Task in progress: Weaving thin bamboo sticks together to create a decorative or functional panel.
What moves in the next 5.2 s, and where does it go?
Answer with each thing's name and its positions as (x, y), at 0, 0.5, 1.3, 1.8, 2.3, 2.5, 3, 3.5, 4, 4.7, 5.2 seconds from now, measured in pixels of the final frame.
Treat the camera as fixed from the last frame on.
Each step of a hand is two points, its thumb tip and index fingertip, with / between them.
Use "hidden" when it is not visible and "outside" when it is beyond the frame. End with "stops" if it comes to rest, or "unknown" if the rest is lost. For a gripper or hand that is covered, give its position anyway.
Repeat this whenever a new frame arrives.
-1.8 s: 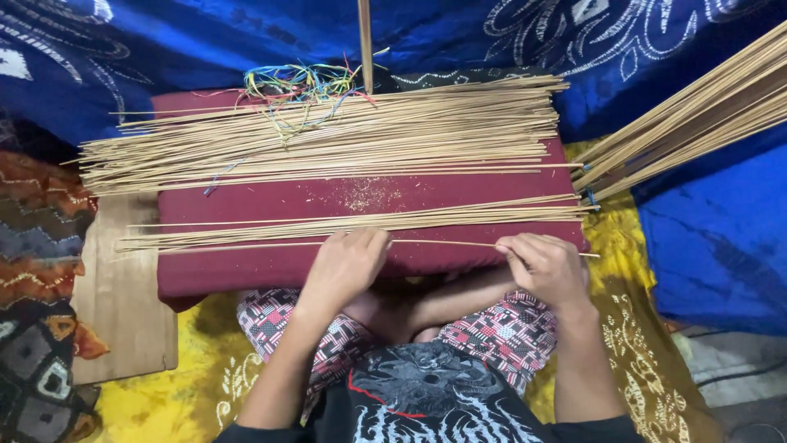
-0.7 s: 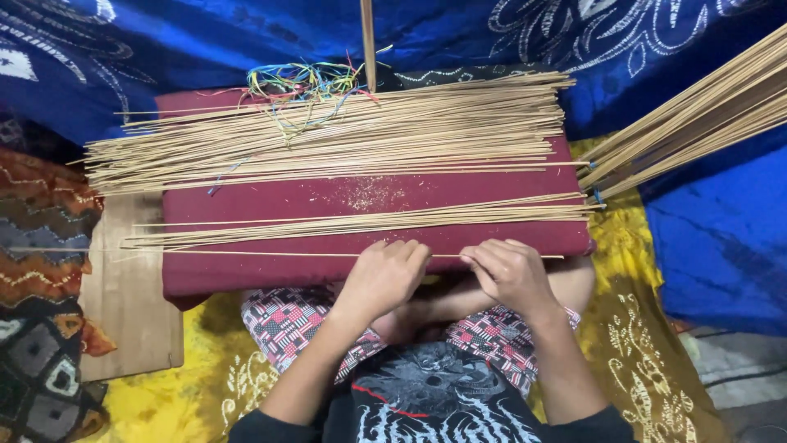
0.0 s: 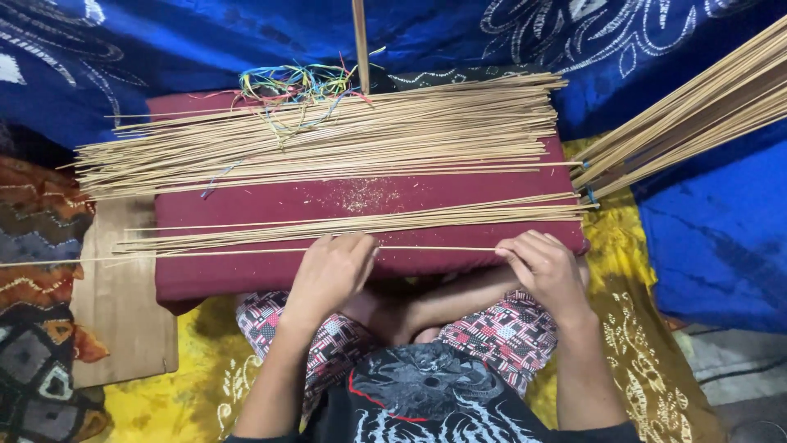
thin bamboo stick: (285, 250) (299, 256) (292, 250) (286, 253) (287, 256) (302, 251) (309, 252) (311, 252) (302, 248) (317, 248) (312, 254)
left hand: (379, 256)/(373, 253) (401, 255)/(393, 254) (403, 253)/(393, 254) (416, 260)/(406, 259) (423, 258)/(412, 258) (393, 255)/(386, 252) (387, 255)/(380, 254) (405, 258)/(400, 253) (408, 256)/(405, 246) (392, 253)/(387, 251) (400, 256)/(395, 253)
right hand: (496, 250)/(495, 252) (495, 245)/(497, 247) (501, 249)/(503, 252) (485, 254)/(490, 260) (486, 252)/(486, 250) (511, 250)/(509, 248) (514, 251)/(513, 250) (491, 252)/(492, 250) (492, 249)/(494, 248) (505, 250)/(506, 248) (505, 249)/(504, 249)

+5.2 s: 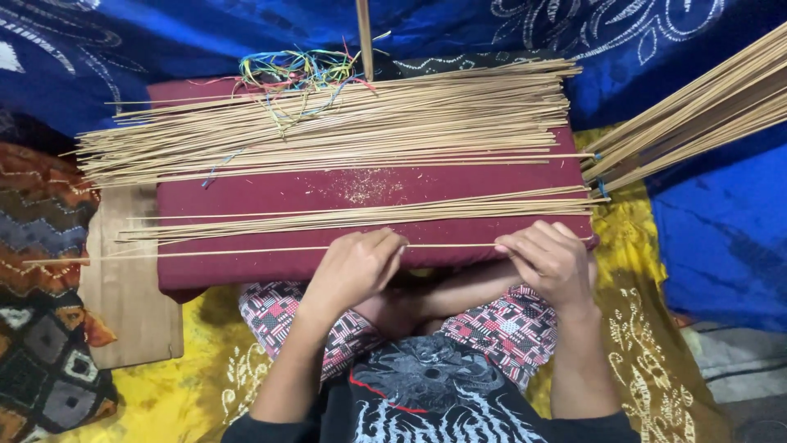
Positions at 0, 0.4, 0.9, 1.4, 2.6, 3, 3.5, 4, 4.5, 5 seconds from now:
thin bamboo stick: (310, 249) (314, 248) (325, 239) (341, 241) (358, 239) (352, 236) (370, 235) (387, 232) (393, 233) (396, 231)
left hand: (399, 250)/(394, 247) (394, 249)/(390, 246) (365, 245)/(361, 241) (368, 246)/(366, 242) (357, 243)/(357, 240) (361, 242)/(358, 238) (363, 240)/(361, 238) (360, 243)/(358, 238) (370, 242)/(368, 234) (374, 239)/(372, 234)
right hand: (505, 242)/(504, 241) (508, 239)/(505, 236) (526, 237)/(525, 235) (533, 233)/(531, 231) (546, 235)/(546, 233) (520, 236)/(519, 234) (532, 234)/(529, 234) (520, 237)/(518, 236) (526, 237)/(524, 238) (528, 234)/(524, 236)

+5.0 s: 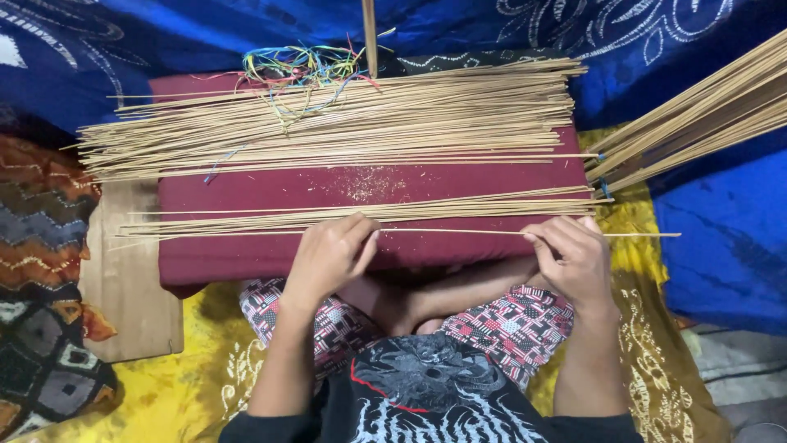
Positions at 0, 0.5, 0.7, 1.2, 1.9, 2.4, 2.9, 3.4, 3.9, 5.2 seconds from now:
thin bamboo stick: (396, 230) (420, 238) (463, 234) (455, 239) (481, 232) (468, 233) (457, 228) (447, 232) (439, 234) (524, 252)
left hand: (374, 238)/(372, 232) (376, 243)/(374, 237) (354, 242)/(353, 234) (381, 242)/(378, 236) (350, 240)/(352, 234) (365, 240)/(367, 234) (363, 236)/(363, 233) (383, 236)/(381, 233) (376, 240)/(373, 238) (355, 233)/(351, 229)
right hand: (527, 233)/(524, 236) (506, 236)/(504, 237) (527, 233)/(526, 233) (510, 236)/(508, 236) (546, 232)/(543, 233) (534, 234)/(530, 233) (526, 228)/(524, 228) (523, 229)/(521, 230) (516, 233)/(514, 231) (494, 248)/(491, 248)

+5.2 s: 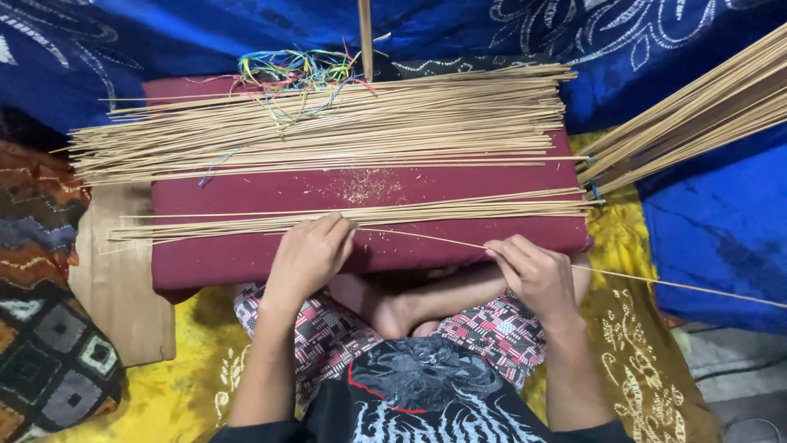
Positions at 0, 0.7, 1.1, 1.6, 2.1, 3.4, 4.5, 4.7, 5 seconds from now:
thin bamboo stick: (521, 255) (566, 279) (604, 262) (544, 239) (560, 244) (564, 218) (578, 217) stops
left hand: (353, 235)/(349, 231) (364, 233)/(361, 229) (416, 242)/(413, 236) (375, 247)/(374, 238) (354, 239)/(354, 231) (314, 242)/(315, 237) (312, 248)/(319, 251) (312, 253)/(325, 252) (308, 258)/(325, 248)
right hand: (492, 250)/(489, 251) (511, 263)/(508, 262) (523, 248)/(521, 244) (459, 240)/(459, 242) (477, 239)/(476, 239) (491, 225)/(488, 226) (501, 229)/(496, 229) (504, 229)/(500, 229) (498, 232)/(491, 229)

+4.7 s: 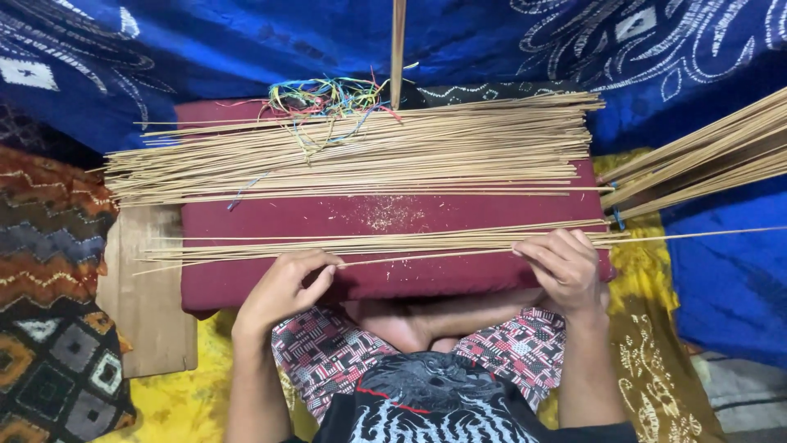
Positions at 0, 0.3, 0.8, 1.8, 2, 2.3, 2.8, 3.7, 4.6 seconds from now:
thin bamboo stick: (600, 244) (600, 244) (605, 246) (606, 245) (515, 245) (451, 256) (391, 222) hidden hidden
thin bamboo stick: (350, 194) (350, 194) (350, 194) (350, 194) (350, 194) (350, 194) (350, 194) (342, 189) (282, 273)
left hand: (328, 271)/(341, 269) (324, 275)/(341, 265) (322, 281)/(344, 269) (350, 274)/(356, 265) (310, 254)/(324, 243) (376, 265)/(375, 256) (321, 228)/(324, 228) (326, 235)/(325, 232) (429, 265)/(424, 266)
right hand: (521, 250)/(516, 249) (514, 254)/(507, 250) (519, 256)/(509, 251) (499, 257)/(492, 251) (516, 249)/(510, 238) (520, 258)/(515, 255) (524, 222)/(518, 218) (511, 193)/(514, 187) (491, 265)/(490, 262)

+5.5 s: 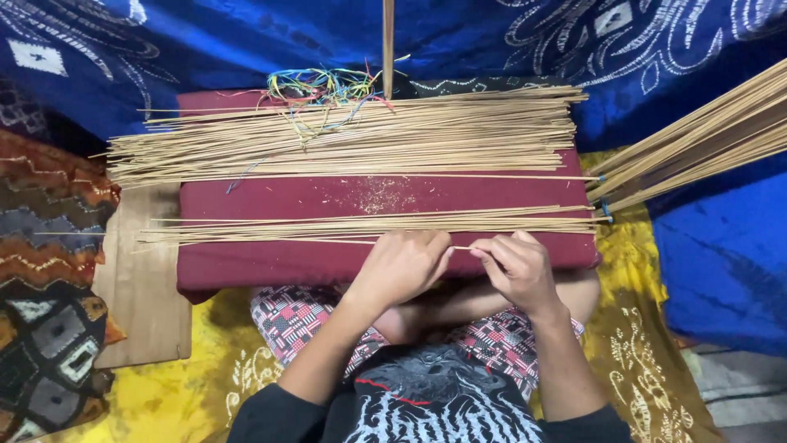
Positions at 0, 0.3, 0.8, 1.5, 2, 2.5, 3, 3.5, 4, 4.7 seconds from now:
thin bamboo stick: (289, 239) (292, 231) (293, 230) (297, 232) (305, 230) (316, 232) (307, 231) (306, 229) (305, 234) (292, 239)
left hand: (442, 252)/(439, 246) (448, 251)/(440, 246) (444, 254)/(436, 253) (444, 254)/(435, 257) (420, 244)/(419, 242) (411, 242)/(407, 241) (425, 245)/(421, 245) (435, 245)/(433, 241) (440, 249)/(435, 245) (458, 253)/(451, 250)
right hand: (477, 250)/(471, 249) (479, 251)/(473, 249) (479, 251)/(476, 252) (482, 249)/(478, 253) (502, 242)/(497, 244) (515, 243)/(509, 243) (501, 244)/(494, 246) (503, 245)/(496, 246) (502, 245)/(496, 246) (490, 249)/(482, 250)

